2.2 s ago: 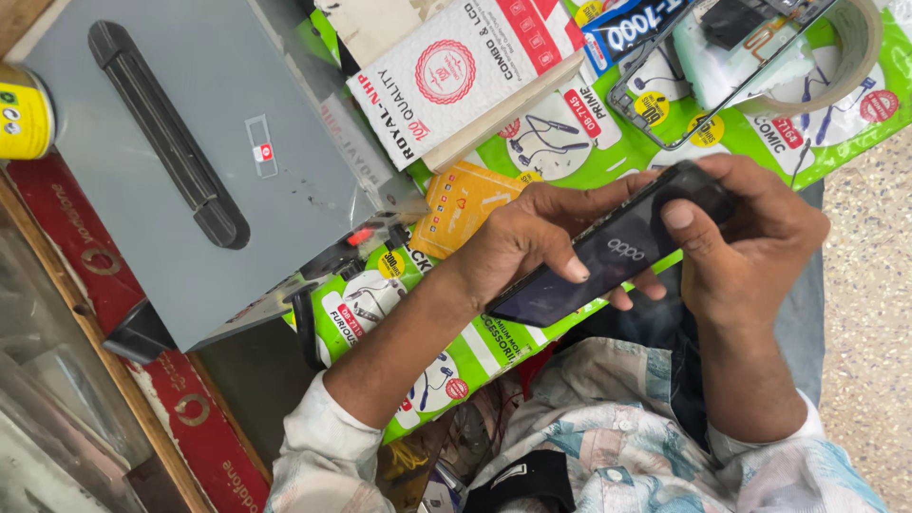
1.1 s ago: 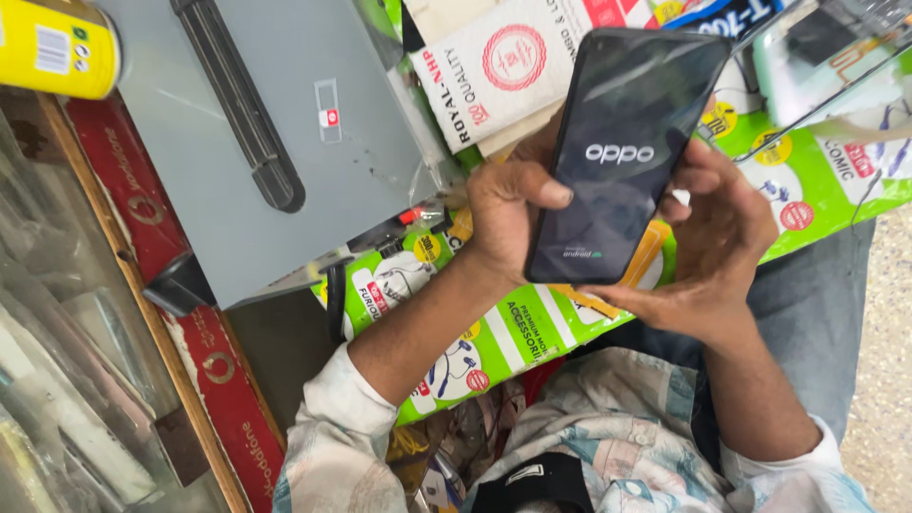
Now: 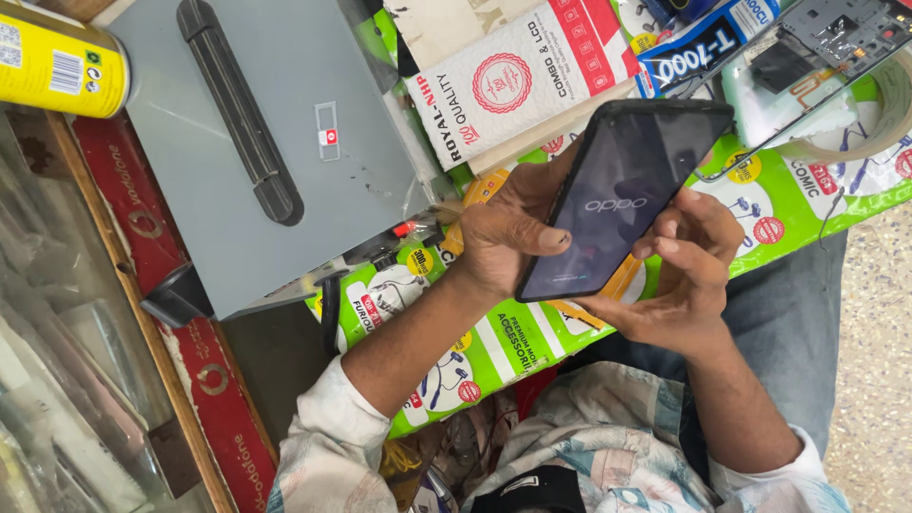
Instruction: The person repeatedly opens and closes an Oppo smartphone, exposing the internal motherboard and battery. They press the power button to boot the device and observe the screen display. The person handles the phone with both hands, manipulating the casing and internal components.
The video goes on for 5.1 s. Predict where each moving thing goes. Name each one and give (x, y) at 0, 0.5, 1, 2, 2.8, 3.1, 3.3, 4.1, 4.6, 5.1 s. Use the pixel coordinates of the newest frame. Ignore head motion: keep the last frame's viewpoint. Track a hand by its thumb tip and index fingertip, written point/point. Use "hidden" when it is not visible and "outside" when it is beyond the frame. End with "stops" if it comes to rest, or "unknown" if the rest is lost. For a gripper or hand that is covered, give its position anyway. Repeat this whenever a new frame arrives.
black Oppo smartphone with open back: (621, 197) (615, 189) (620, 189) (616, 193) (605, 162) (606, 162) (605, 163) (633, 228) (630, 202) (629, 196)
left hand: (554, 248)/(608, 160) (561, 234)/(595, 140) (574, 238)/(609, 135) (554, 240)/(616, 151) (549, 149)/(606, 141) (552, 146)/(603, 139) (554, 157)/(598, 140) (564, 247)/(613, 186) (566, 219)/(604, 160) (574, 211)/(605, 150)
right hand: (574, 301)/(666, 247) (578, 296)/(662, 222) (572, 290)/(654, 218) (565, 306)/(660, 227) (581, 302)/(677, 180) (579, 304)/(677, 184) (581, 302)/(673, 185) (566, 299)/(644, 263) (567, 304)/(646, 239) (567, 303)/(646, 221)

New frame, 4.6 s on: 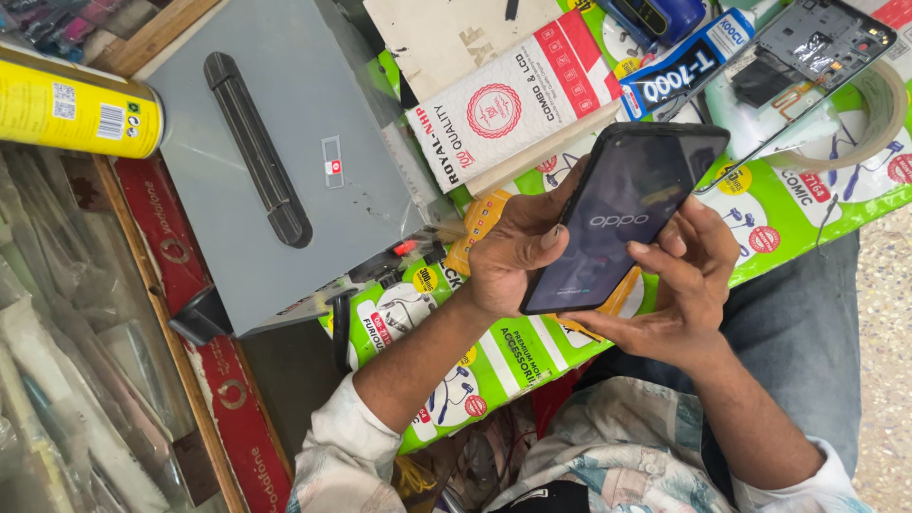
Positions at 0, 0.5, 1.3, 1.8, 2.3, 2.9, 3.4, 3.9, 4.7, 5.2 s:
black Oppo smartphone with open back: (621, 217) (619, 210) (621, 211) (621, 211) (603, 197) (560, 176) (558, 183) (561, 182) (606, 168) (617, 200)
left hand: (558, 234)/(593, 177) (565, 226)/(594, 168) (575, 237)/(602, 170) (582, 244)/(609, 176) (540, 194)/(602, 157) (500, 151)/(584, 145) (504, 159)/(553, 134) (510, 168)/(537, 124) (642, 221)/(627, 150) (628, 236)/(677, 203)
right hand: (569, 318)/(639, 251) (568, 317)/(636, 234) (571, 304)/(631, 230) (573, 304)/(634, 231) (572, 321)/(644, 238) (599, 296)/(686, 229) (616, 285)/(665, 240) (617, 277)/(648, 254) (699, 279)/(689, 213) (701, 232)/(712, 216)

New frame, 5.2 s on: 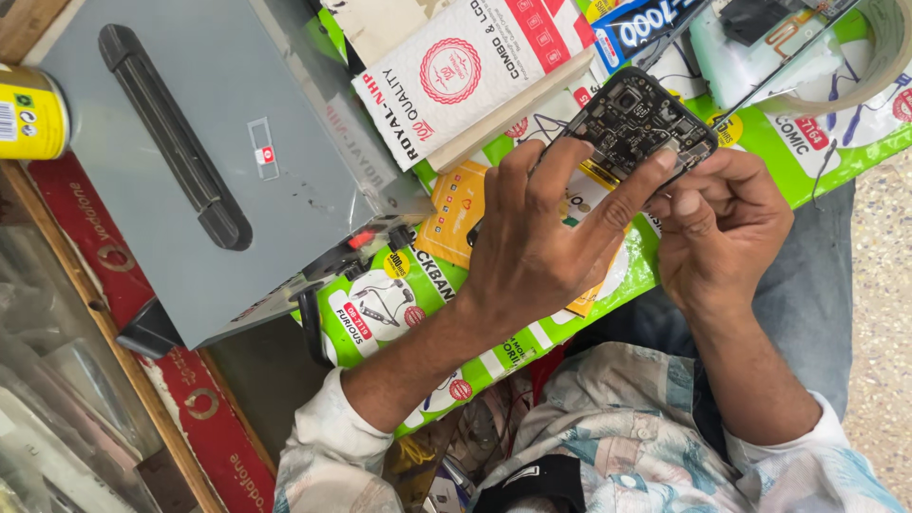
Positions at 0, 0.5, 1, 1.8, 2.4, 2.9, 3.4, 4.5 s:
black Oppo smartphone with open back: (596, 164) (602, 180) (602, 191) (602, 190) (602, 189) (604, 189) (569, 175) (563, 167)
left hand: (608, 204)/(660, 167) (613, 212)/(674, 178) (608, 220)/(670, 188) (611, 225)/(670, 188) (619, 224)/(672, 187) (617, 229)/(675, 189) (520, 219)/(587, 137) (531, 188)/(588, 112)
right hand: (687, 193)/(700, 173) (703, 194)/(701, 180) (726, 194)/(707, 190) (722, 195)/(710, 199) (727, 194)/(710, 197) (736, 196)/(714, 198) (790, 224)/(704, 224) (700, 242)/(708, 241)

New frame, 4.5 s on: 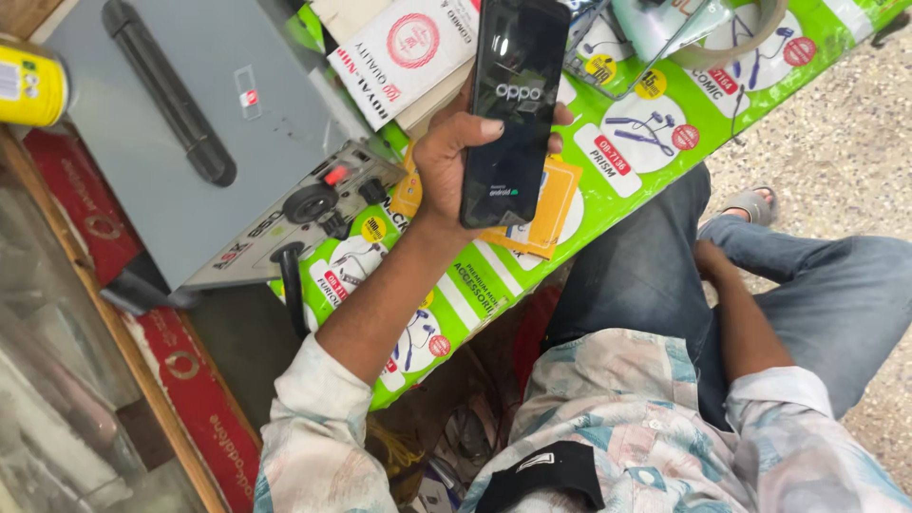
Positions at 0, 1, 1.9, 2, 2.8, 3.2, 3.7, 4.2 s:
black Oppo smartphone with open back: (514, 111) (489, 93) (534, 130) (533, 128) (555, 148) (569, 152) (576, 152) (586, 168)
left hand: (488, 128)/(532, 64) (456, 121)/(508, 68) (478, 191)/(544, 105) (477, 191)/(545, 97) (492, 232)/(522, 122) (503, 237)/(525, 142) (506, 243)/(535, 147) (500, 249)/(550, 163)
right hand: (657, 212)/(664, 212) (610, 197)/(619, 195) (589, 194)/(597, 191) (583, 192)/(592, 188) (576, 199)/(584, 194) (573, 196)/(582, 190) (576, 196)/(585, 189) (582, 200)/(593, 193)

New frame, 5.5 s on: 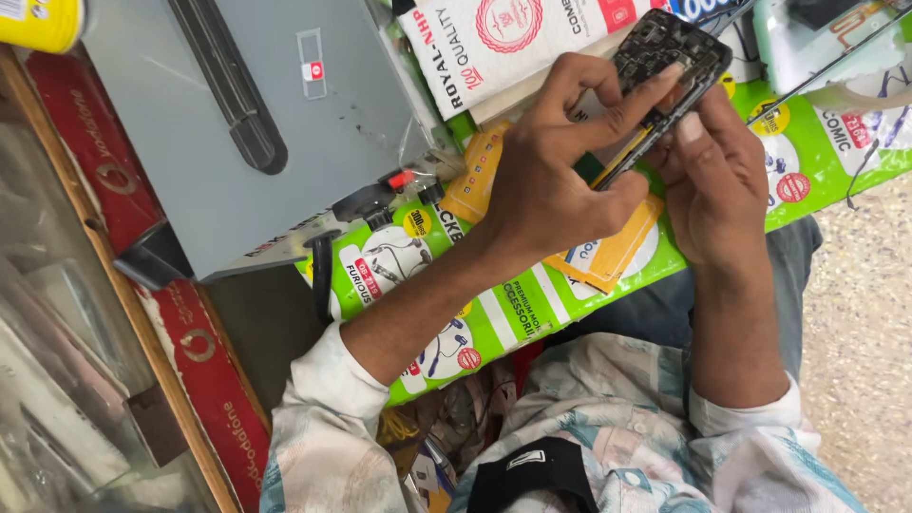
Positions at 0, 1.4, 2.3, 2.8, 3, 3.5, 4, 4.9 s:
black Oppo smartphone with open back: (641, 107) (627, 120) (623, 120) (629, 103) (637, 99) (632, 107) (631, 111) (647, 170)
left hand: (619, 174)/(667, 75) (637, 173)/(708, 111) (563, 155)/(642, 71) (601, 124)/(637, 60) (607, 127)/(635, 49) (580, 122)/(638, 59) (561, 127)/(641, 76) (609, 174)/(648, 132)
right hand: (699, 132)/(676, 74) (761, 99)/(733, 95) (582, 289)/(729, 70) (581, 255)/(705, 58) (582, 245)/(709, 52) (582, 255)/(723, 59) (579, 260)/(728, 73) (678, 159)/(727, 100)

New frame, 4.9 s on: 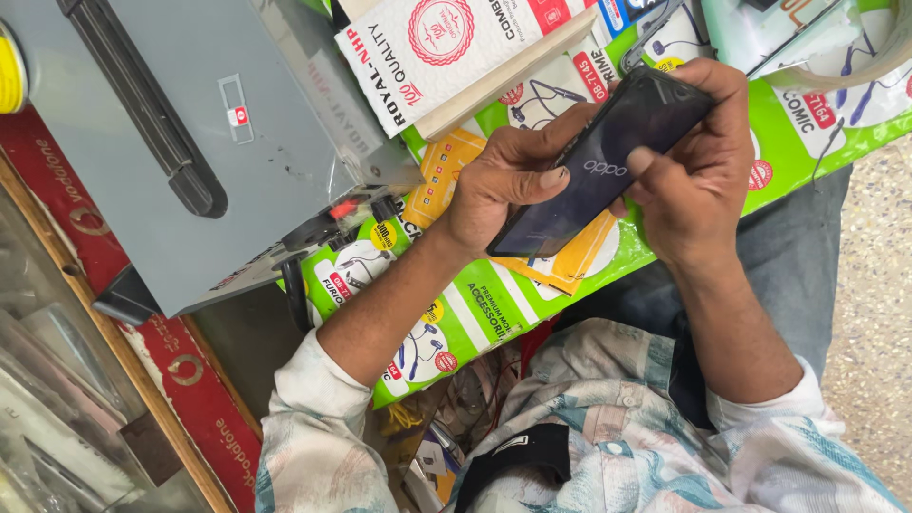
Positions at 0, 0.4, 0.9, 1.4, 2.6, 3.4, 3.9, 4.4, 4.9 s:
black Oppo smartphone with open back: (601, 168) (604, 170) (606, 174) (603, 169) (538, 110) (541, 111) (552, 112) (559, 117) (551, 118)
left hand: (561, 177)/(601, 128) (563, 183)/(610, 139) (567, 189)/(615, 139) (564, 178)/(604, 121) (466, 95)/(539, 76) (478, 98)/(538, 69) (496, 103)/(545, 51) (504, 121)/(549, 60) (486, 115)/(543, 81)
right hand: (632, 155)/(678, 90) (673, 118)/(684, 95) (690, 120)/(695, 101) (586, 179)/(680, 80) (550, 257)/(630, 76) (546, 262)/(624, 78) (554, 256)/(638, 80) (558, 249)/(648, 87) (550, 259)/(634, 98)

